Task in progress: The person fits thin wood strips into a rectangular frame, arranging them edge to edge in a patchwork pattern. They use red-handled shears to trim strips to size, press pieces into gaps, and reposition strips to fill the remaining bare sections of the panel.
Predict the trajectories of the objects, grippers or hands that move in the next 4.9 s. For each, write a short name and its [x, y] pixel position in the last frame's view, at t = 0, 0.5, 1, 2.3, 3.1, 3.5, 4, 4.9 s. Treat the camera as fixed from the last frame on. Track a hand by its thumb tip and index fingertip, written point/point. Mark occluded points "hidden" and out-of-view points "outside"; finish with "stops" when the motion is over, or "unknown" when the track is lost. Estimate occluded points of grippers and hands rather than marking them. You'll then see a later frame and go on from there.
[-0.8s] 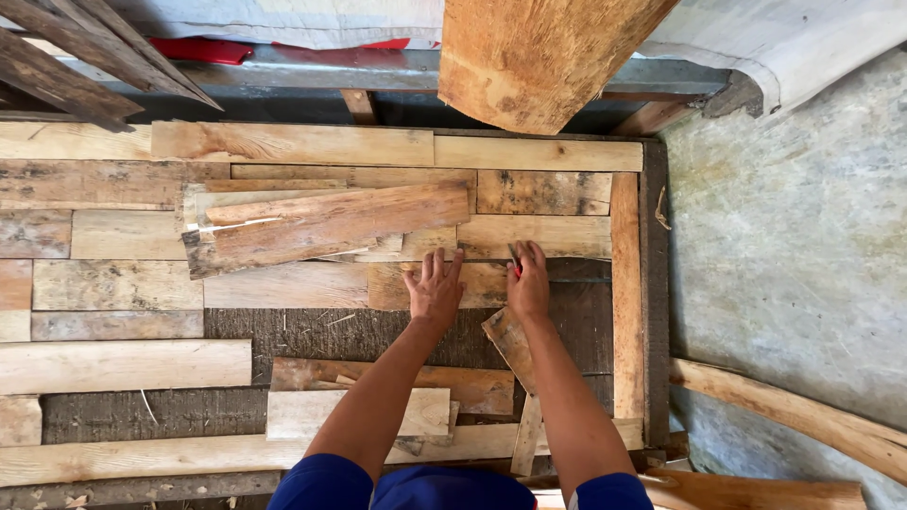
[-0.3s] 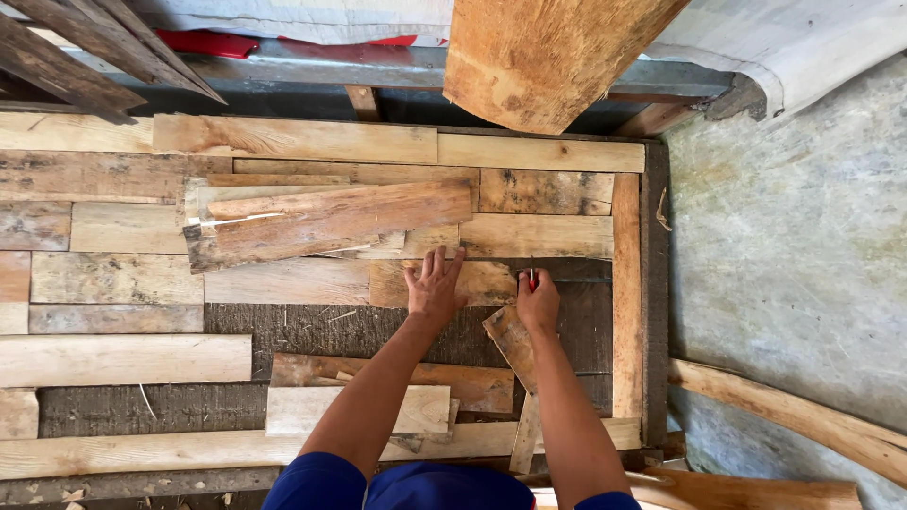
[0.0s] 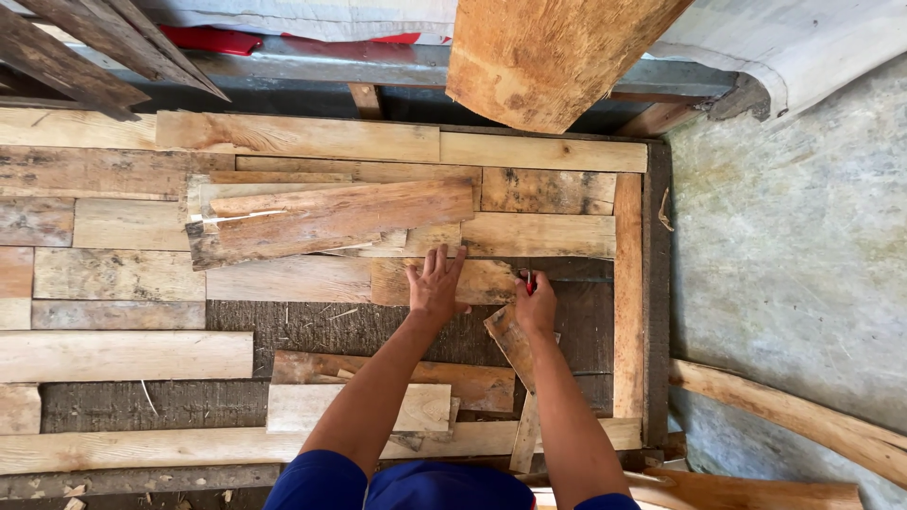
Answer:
red utility knife: [530, 283] [529, 281] [532, 281] [526, 325] [501, 316] [507, 296] [533, 278] [526, 271]
short brown wood offcut: [516, 346] [516, 346] [516, 346] [504, 367] stops
left hand: [469, 314]/[461, 245] [467, 311]/[459, 244] [473, 310]/[461, 247] [468, 289]/[462, 248] stops
right hand: [518, 279]/[525, 274] [516, 277]/[520, 274] [518, 275]/[524, 275] [516, 335]/[529, 318] [485, 325]/[507, 303] [501, 311]/[518, 279] [522, 282]/[533, 269] [521, 281]/[536, 257]

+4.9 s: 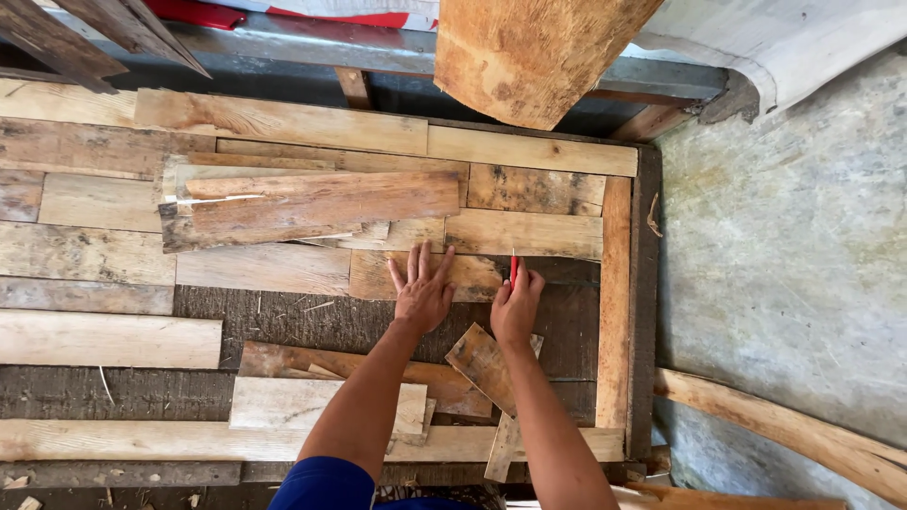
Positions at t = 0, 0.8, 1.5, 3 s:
red utility knife: [513, 271] [484, 284] [488, 286] [485, 292]
right hand: [507, 281]/[524, 257] [481, 302]/[495, 269] [483, 303]/[500, 270] [480, 319]/[496, 279]

